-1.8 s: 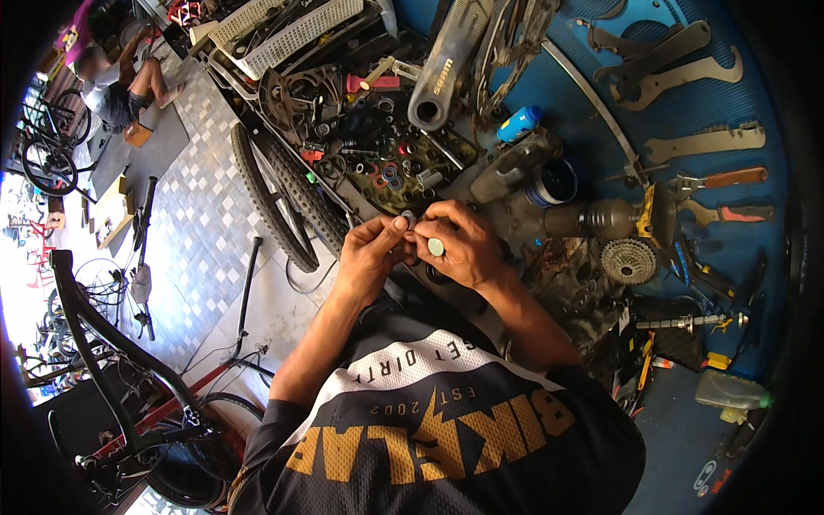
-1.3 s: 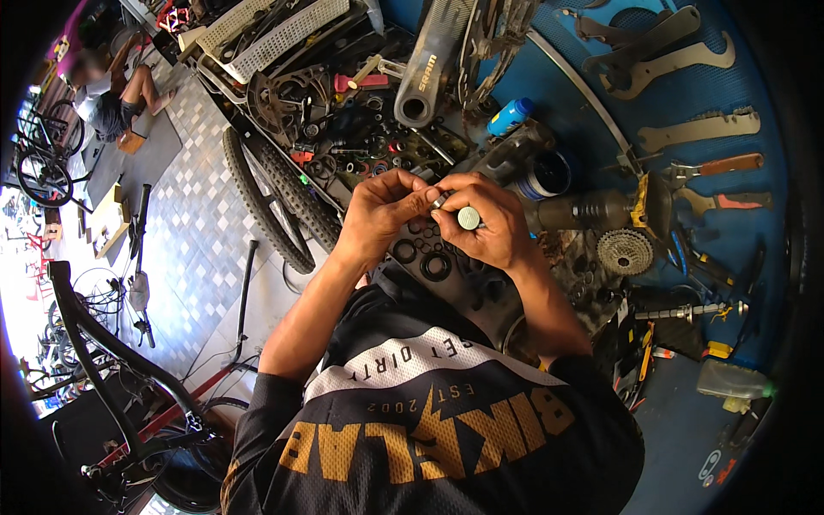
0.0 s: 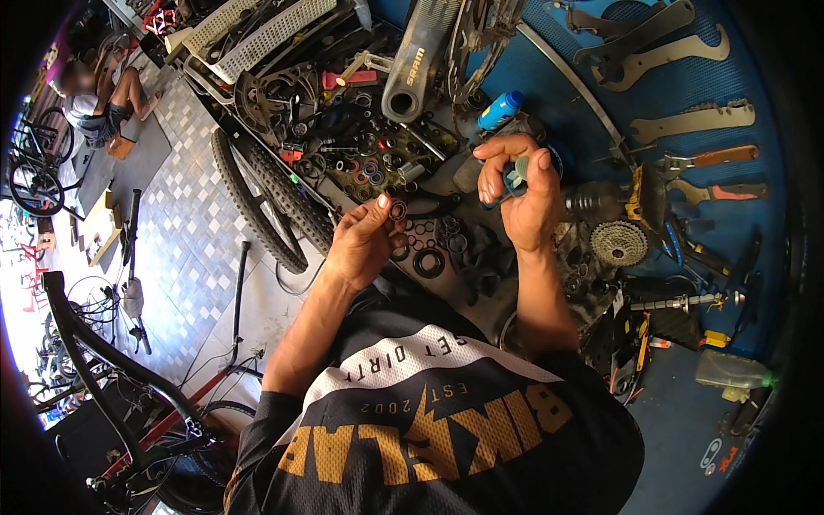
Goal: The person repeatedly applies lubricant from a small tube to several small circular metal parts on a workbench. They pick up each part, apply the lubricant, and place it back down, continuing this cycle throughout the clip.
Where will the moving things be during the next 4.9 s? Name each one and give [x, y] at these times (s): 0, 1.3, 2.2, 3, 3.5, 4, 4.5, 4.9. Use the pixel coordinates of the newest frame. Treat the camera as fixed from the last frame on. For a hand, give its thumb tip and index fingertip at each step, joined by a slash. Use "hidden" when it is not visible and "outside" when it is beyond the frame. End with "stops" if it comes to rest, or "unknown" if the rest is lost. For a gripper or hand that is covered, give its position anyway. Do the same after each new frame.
grease syringe with pale green plunger: [518, 175] [502, 213] [510, 183] [470, 218] [465, 206] [431, 209] [421, 218] [415, 230]
small round metal bearing: [397, 209] [422, 221] [407, 209] [383, 218] [388, 219] [391, 224] [392, 229] [391, 235]
left hand: [388, 201]/[395, 201] [407, 224]/[419, 220] [388, 213]/[403, 210] [369, 220]/[376, 220] [376, 221]/[384, 220] [384, 229]/[388, 224] [388, 231]/[389, 232] [387, 236]/[390, 237]
right hand: [550, 151]/[481, 155] [548, 189]/[488, 192] [554, 162]/[499, 136] [458, 226]/[464, 220] [439, 215]/[443, 217] [401, 223]/[410, 218] [397, 234]/[401, 229] [394, 244]/[404, 237]

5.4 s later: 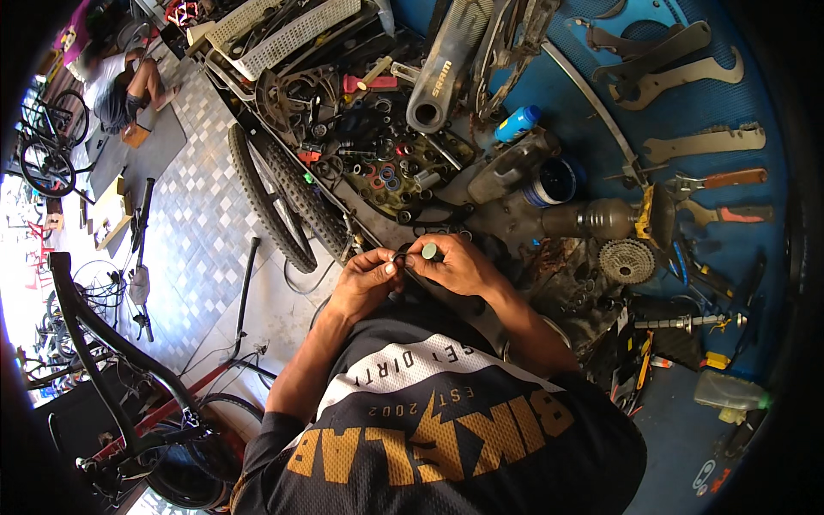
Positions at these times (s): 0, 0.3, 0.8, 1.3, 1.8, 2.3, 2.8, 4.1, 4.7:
grease syringe with pale green plunger: [431, 252] [443, 244] [482, 226] [486, 228] [481, 232] [478, 232] [536, 225] [521, 253] [518, 258]
small round metal bearing: [399, 260] [382, 262] [396, 256] hidden hidden hidden hidden hidden hidden
small round metal bearing: hidden hidden hidden hidden hidden hidden [393, 218] [431, 244] [430, 235]
left hand: [388, 263]/[395, 262] [375, 249]/[383, 260] [397, 256]/[393, 255] [369, 177]/[370, 167] [367, 177]/[371, 173] [364, 193]/[363, 186] [377, 221]/[391, 217] [411, 246]/[424, 240] [412, 241]/[422, 233]
right hand: [407, 263]/[411, 260] [418, 253]/[423, 249] [457, 226]/[460, 228] [461, 227]/[464, 226] [457, 232]/[463, 231] [454, 234]/[461, 232] [588, 213]/[506, 204] [598, 240]/[512, 252] [573, 239]/[517, 257]

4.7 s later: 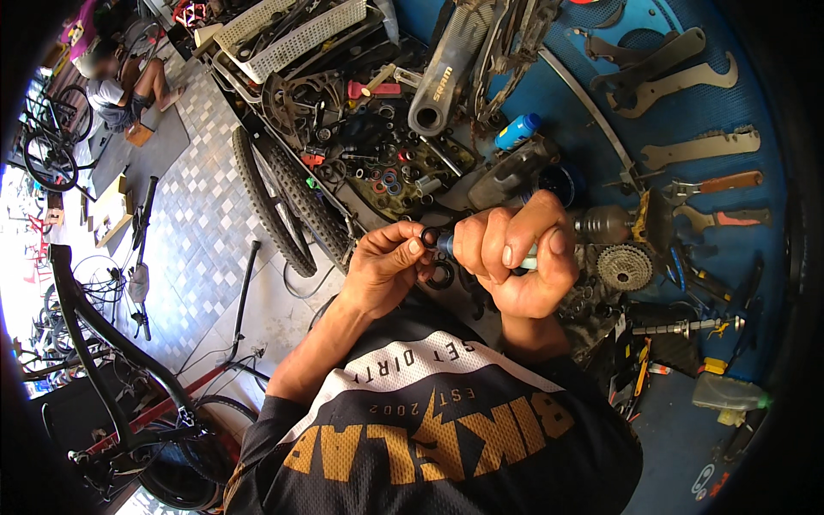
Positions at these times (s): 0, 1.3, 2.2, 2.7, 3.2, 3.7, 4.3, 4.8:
grease syringe with pale green plunger: [515, 255] [432, 251] [427, 278] [442, 257] [430, 232] [429, 233] [442, 226] [422, 272]
small round metal bearing: [430, 237] [364, 240] [390, 244] [388, 245] [391, 247] [393, 239] stops
left hand: [413, 243]/[423, 235] [355, 244]/[360, 239] [374, 248]/[383, 243] [373, 248]/[381, 240] [381, 250]/[381, 248] [383, 243]/[384, 240] [384, 242]/[390, 239] [374, 237]/[388, 241]
right hand: [569, 237]/[514, 255] [429, 256]/[424, 247] [411, 261]/[402, 249] [406, 250]/[402, 234] [399, 245]/[404, 246] [397, 246]/[402, 244] [407, 235]/[406, 236] [405, 255]/[396, 242]

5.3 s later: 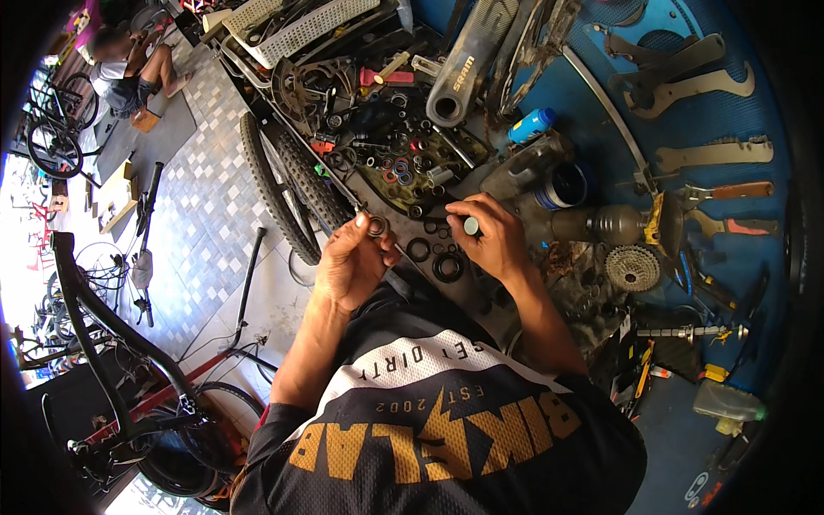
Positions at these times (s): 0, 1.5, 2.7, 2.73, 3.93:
grease syringe with pale green plunger: [471, 225] [454, 220] [429, 227] [429, 222] [493, 218]
small round metal bearing: [376, 227] [393, 225] [398, 234] [398, 229] hidden
left hand: [356, 215]/[371, 231] [382, 228]/[390, 222] [389, 230]/[392, 230] [389, 229]/[393, 228] [369, 187]/[374, 184]
right hand: [452, 221]/[454, 210] [427, 229]/[432, 221] [405, 234]/[412, 228] [404, 233]/[412, 228] [468, 216]/[474, 217]

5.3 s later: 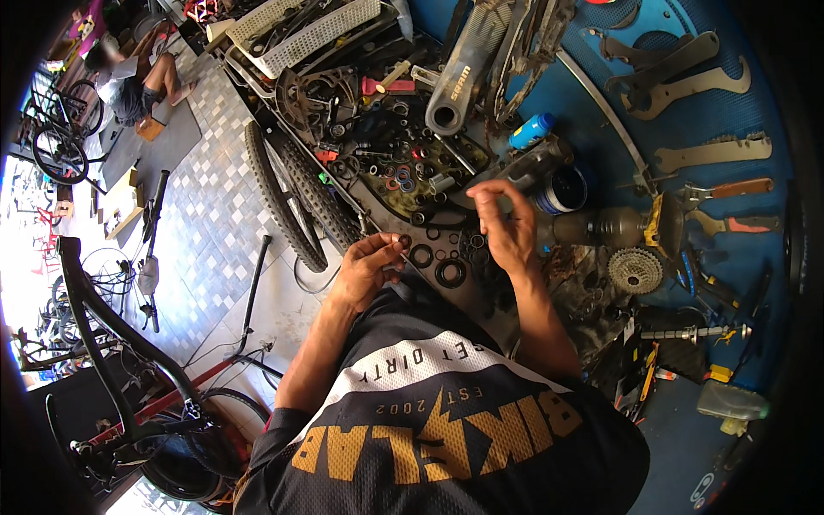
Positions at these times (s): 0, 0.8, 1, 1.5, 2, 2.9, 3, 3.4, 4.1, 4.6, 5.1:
grease syringe with pale green plunger: [505, 206] [507, 240] [493, 245] [491, 246] [481, 253] [487, 212] [484, 223] [448, 251] [452, 236] [422, 269] [429, 231]
small round metal bearing: [404, 241] [408, 243] [411, 245] [418, 249] [421, 253] [387, 231] [384, 232] [384, 234] [389, 236] [395, 238] [399, 243]
left hand: [396, 240]/[401, 245] [393, 249]/[403, 246] [396, 251]/[406, 247] [401, 252]/[415, 250] [408, 254]/[422, 253] [376, 235]/[385, 232] [374, 236]/[380, 232] [377, 237]/[379, 232] [378, 238]/[387, 235] [384, 241]/[391, 238] [390, 245]/[390, 245]
right hand: [479, 196]/[471, 197] [561, 211]/[505, 208] [544, 217]/[491, 211] [533, 220]/[490, 219] [525, 228]/[477, 230] [468, 213]/[473, 207] [470, 227]/[474, 221] [441, 257]/[453, 245] [426, 238]/[434, 227] [415, 255]/[404, 241] [405, 246]/[410, 243]

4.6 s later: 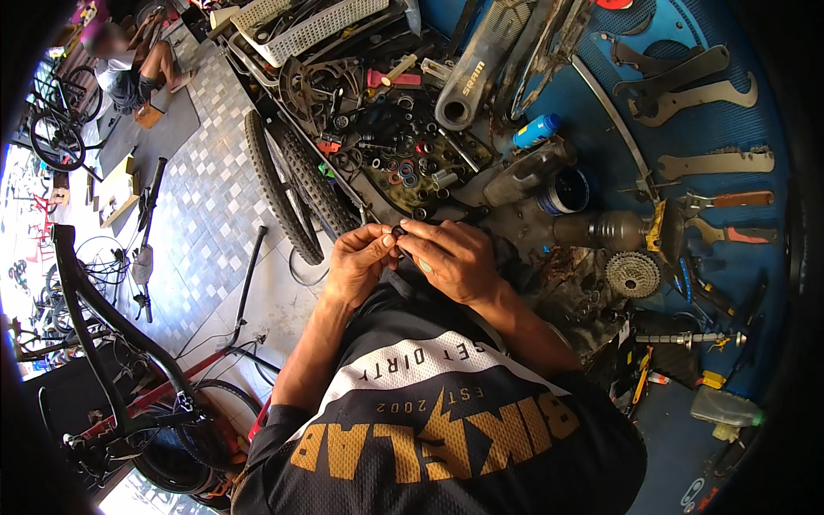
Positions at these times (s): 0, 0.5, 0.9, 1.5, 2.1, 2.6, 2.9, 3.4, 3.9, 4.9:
grease syringe with pale green plunger: [425, 265] [433, 227] [433, 229] [437, 232] [447, 228] [472, 228] [492, 225] [484, 245] [455, 220] [436, 222]
small round metal bearing: [398, 233] [401, 239] [399, 236] [400, 234] [410, 230] [437, 197] [396, 212] [397, 220] [412, 223] [407, 226]
left hand: [386, 236]/[393, 233] [393, 240]/[392, 240] [391, 235]/[388, 236] [390, 223]/[391, 236] [401, 223]/[404, 234] [420, 197]/[428, 199] [386, 186]/[400, 198] [389, 212]/[399, 215] [397, 224]/[407, 222] [400, 223]/[404, 224]
right hand: [417, 251]/[408, 237] [408, 241]/[412, 239] [407, 242]/[412, 236] [407, 244]/[414, 234] [416, 238]/[420, 232] [460, 216]/[447, 201] [477, 223]/[477, 212] [474, 248]/[482, 244] [427, 225]/[435, 222] [415, 232]/[421, 226]

